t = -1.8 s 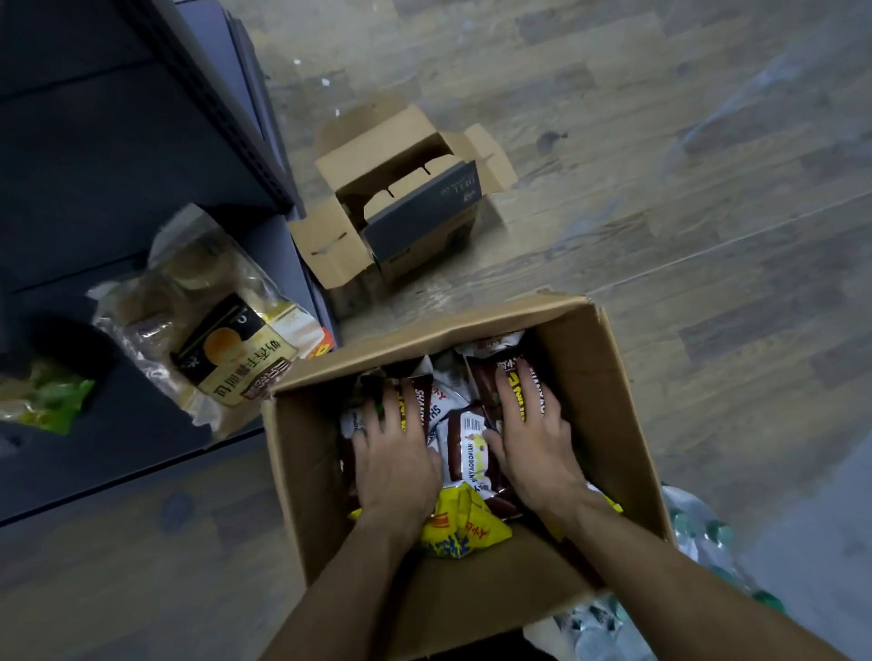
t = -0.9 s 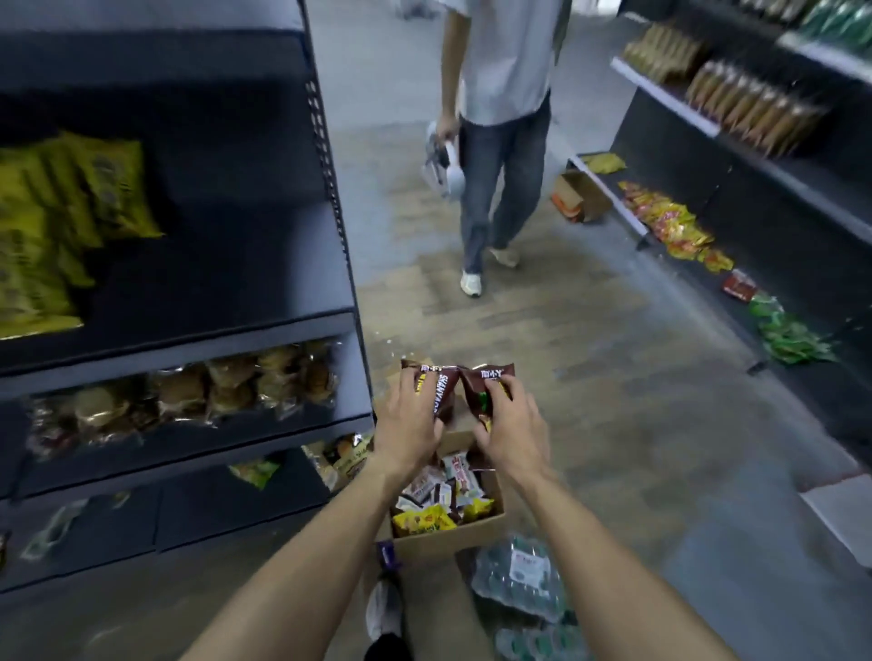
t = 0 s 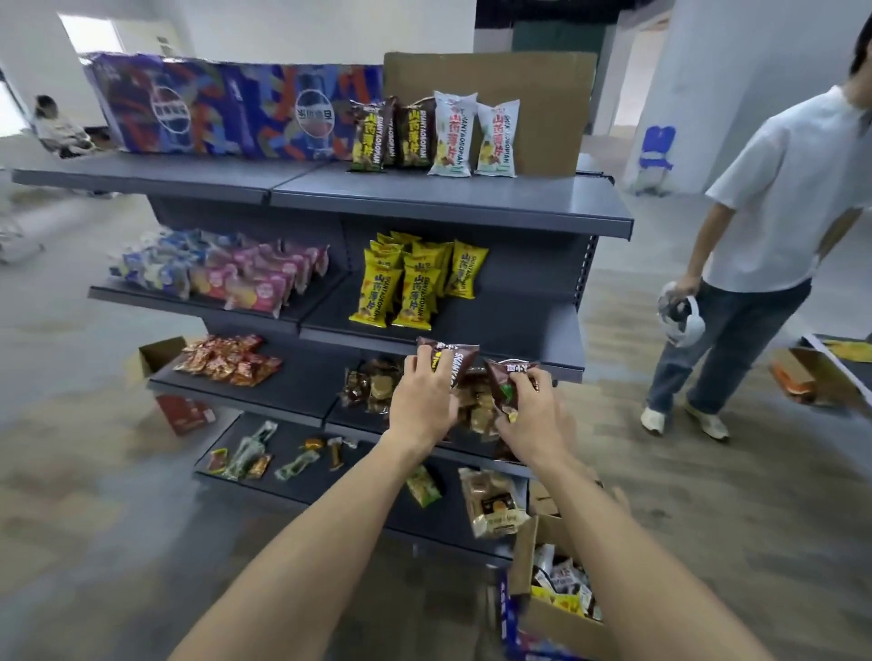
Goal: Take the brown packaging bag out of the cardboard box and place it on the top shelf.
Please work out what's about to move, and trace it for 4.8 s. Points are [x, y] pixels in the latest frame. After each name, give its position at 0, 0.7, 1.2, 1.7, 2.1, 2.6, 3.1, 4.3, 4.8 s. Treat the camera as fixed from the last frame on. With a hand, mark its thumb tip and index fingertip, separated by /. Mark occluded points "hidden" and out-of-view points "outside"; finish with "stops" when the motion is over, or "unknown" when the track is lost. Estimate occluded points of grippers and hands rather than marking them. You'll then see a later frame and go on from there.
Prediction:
brown yam chips bag: [447, 373] [303, 232] [336, 148] [366, 133] [372, 136] [374, 137] [370, 132] [369, 143] [369, 143]
brown yam chips bag: [510, 388] [371, 250] [387, 154] [403, 131] [413, 135] [411, 135] [412, 130] [414, 141] [414, 141]
left hand: [448, 394]/[446, 352] [298, 251]/[290, 210] [332, 159]/[326, 124] [361, 142]/[358, 112] [372, 151]/[373, 120] [382, 154]/[374, 122] [380, 161]/[373, 127] [321, 224]/[327, 196] [414, 277]/[424, 250]
right hand: [497, 416]/[511, 377] [357, 267]/[379, 238] [381, 167]/[397, 141] [397, 140]/[410, 115] [405, 150]/[410, 117] [397, 150]/[407, 116] [398, 148]/[411, 119] [387, 228]/[406, 211] [497, 327]/[527, 303]

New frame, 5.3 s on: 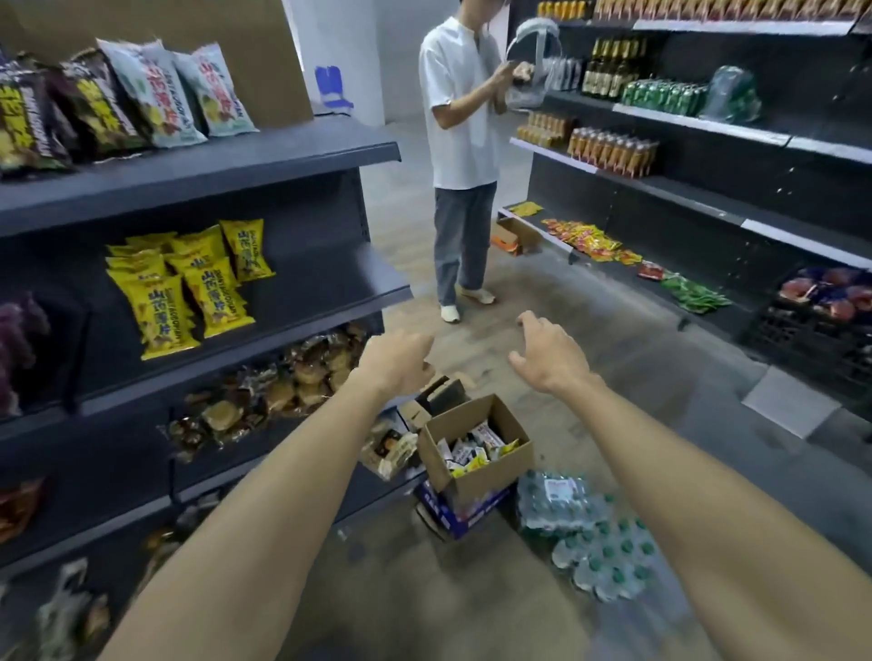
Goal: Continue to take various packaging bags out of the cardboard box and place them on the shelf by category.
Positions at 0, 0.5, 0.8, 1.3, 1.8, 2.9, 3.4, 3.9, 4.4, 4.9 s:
white yam chips bag: hidden [461, 448] [461, 448] [461, 448] [461, 448] [466, 447] [472, 428] [470, 399] [464, 373] [435, 345]
white yam chips bag: [486, 438] [486, 438] [486, 438] [486, 438] [486, 438] [483, 432] [485, 415] [487, 387] [494, 360] [477, 325]
left hand: [426, 360]/[419, 350] [425, 382]/[415, 377] [442, 378]/[437, 374] [462, 408]/[457, 404] [467, 423]/[463, 420] [461, 460]/[463, 439] [459, 439]/[473, 420] [470, 403]/[467, 390] [465, 371]/[460, 362] [440, 341]/[431, 331]
right hand: [510, 350]/[521, 323] [512, 382]/[514, 365] [520, 374]/[523, 361] [515, 384]/[512, 375] [498, 418]/[496, 407] [488, 443]/[477, 432] [491, 430]/[479, 414] [497, 406]/[482, 388] [499, 379]/[488, 357] [494, 348]/[469, 322]

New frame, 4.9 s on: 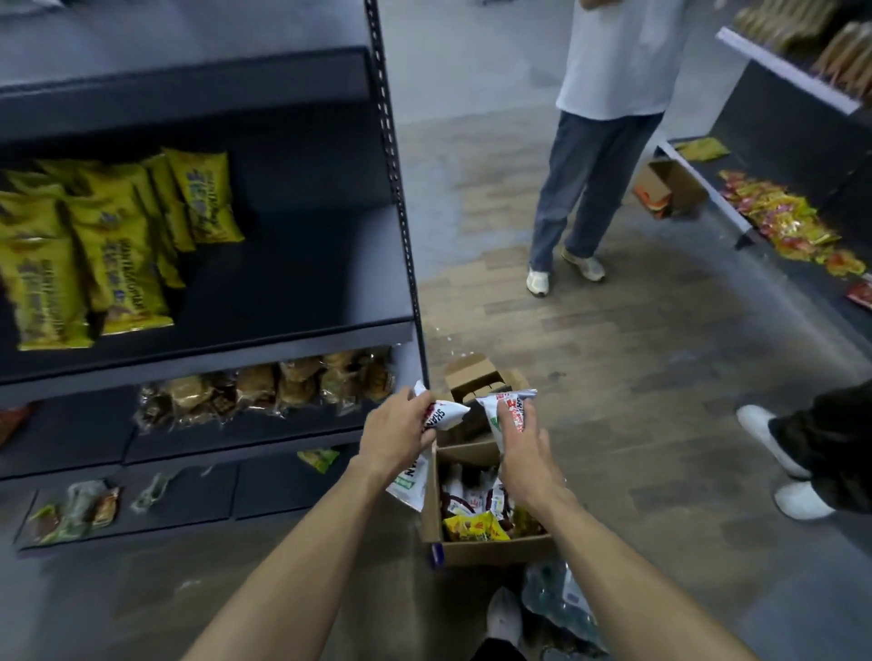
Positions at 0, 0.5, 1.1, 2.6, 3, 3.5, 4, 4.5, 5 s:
white yam chips bag: [422, 439] [190, 479] outside outside outside outside outside outside outside
white yam chips bag: [508, 416] [320, 428] outside outside outside outside outside outside outside
left hand: [436, 428]/[430, 403] [205, 451]/[195, 408] outside outside outside outside outside outside outside
right hand: [524, 463]/[501, 401] [334, 488]/[307, 407] outside outside outside outside outside outside outside

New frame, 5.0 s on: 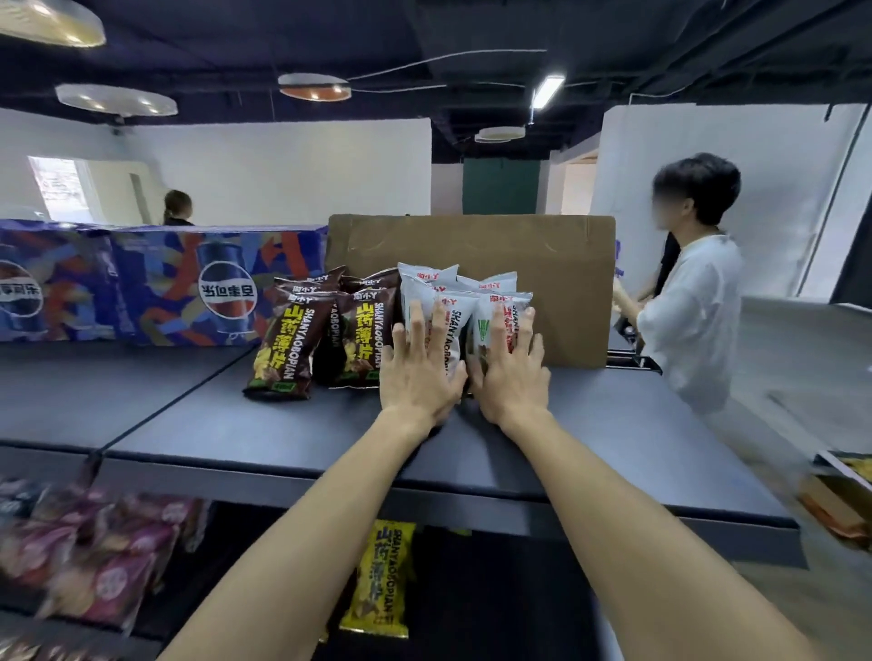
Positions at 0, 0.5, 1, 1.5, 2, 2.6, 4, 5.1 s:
left hand: [457, 360]/[432, 304] [427, 424]/[421, 393] [571, 616]/[548, 574] outside outside outside outside outside
right hand: [473, 355]/[499, 309] [512, 432]/[517, 395] outside/[764, 638] outside outside outside outside outside

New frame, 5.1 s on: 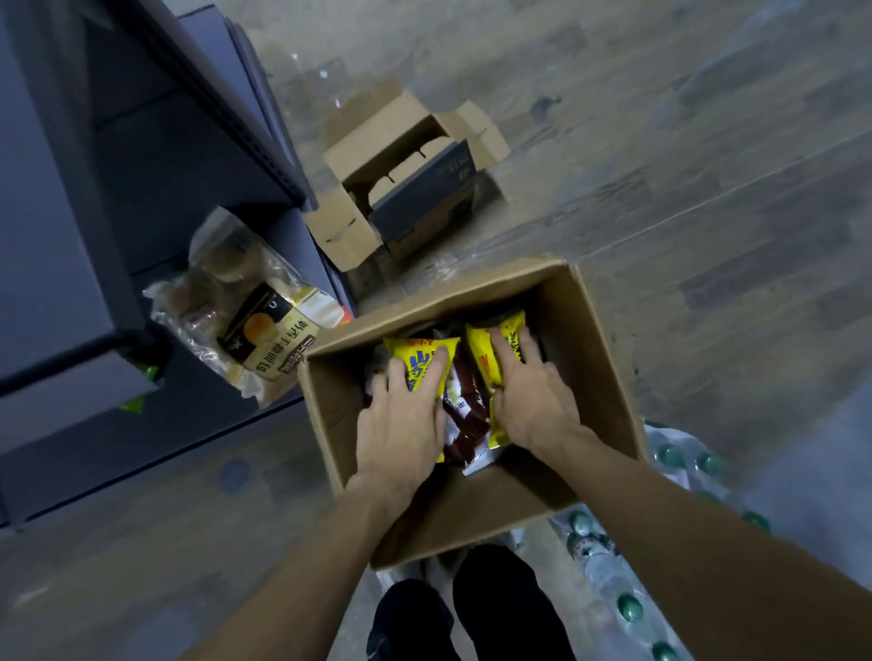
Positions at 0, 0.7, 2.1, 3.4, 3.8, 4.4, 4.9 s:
yellow yam chips bag: [496, 361] [520, 377] hidden hidden hidden hidden hidden
right hand: [501, 394]/[496, 327] [526, 405]/[528, 354] unknown

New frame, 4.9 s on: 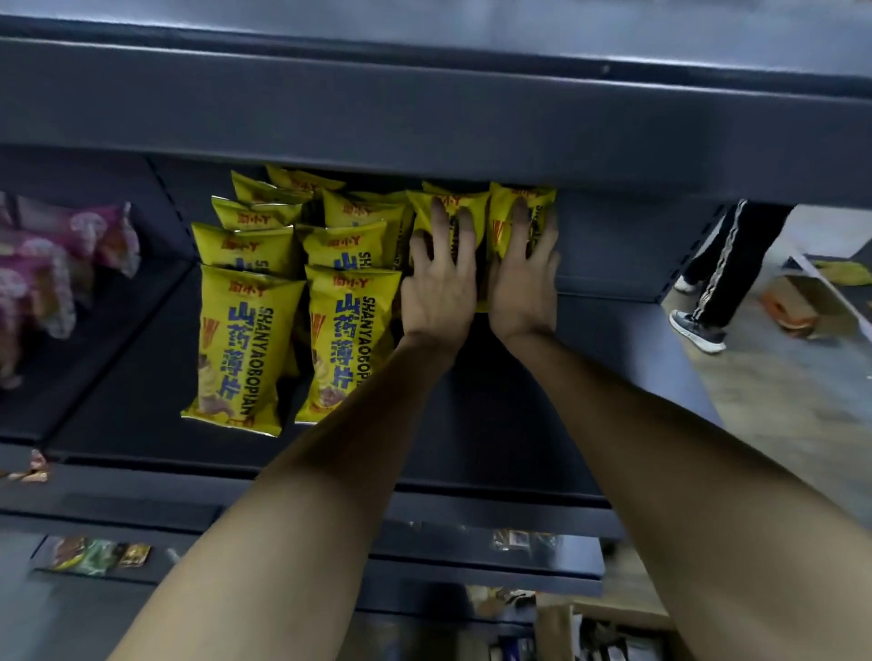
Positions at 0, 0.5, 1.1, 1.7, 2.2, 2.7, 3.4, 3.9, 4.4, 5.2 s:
yellow yam chips bag: [447, 238] [446, 242] [442, 267] [442, 267] [442, 267] [442, 267] hidden hidden hidden hidden
yellow yam chips bag: [519, 232] [522, 237] [515, 268] [515, 268] [515, 268] [515, 268] [515, 268] hidden hidden hidden
left hand: [455, 263]/[454, 218] [472, 278]/[458, 229] [481, 352]/[477, 289] [422, 491]/[436, 401] outside/[742, 587] outside outside outside outside outside
right hand: [500, 257]/[522, 206] [482, 266]/[526, 223] [531, 364]/[542, 300] [696, 555]/[698, 428] outside outside outside outside outside outside

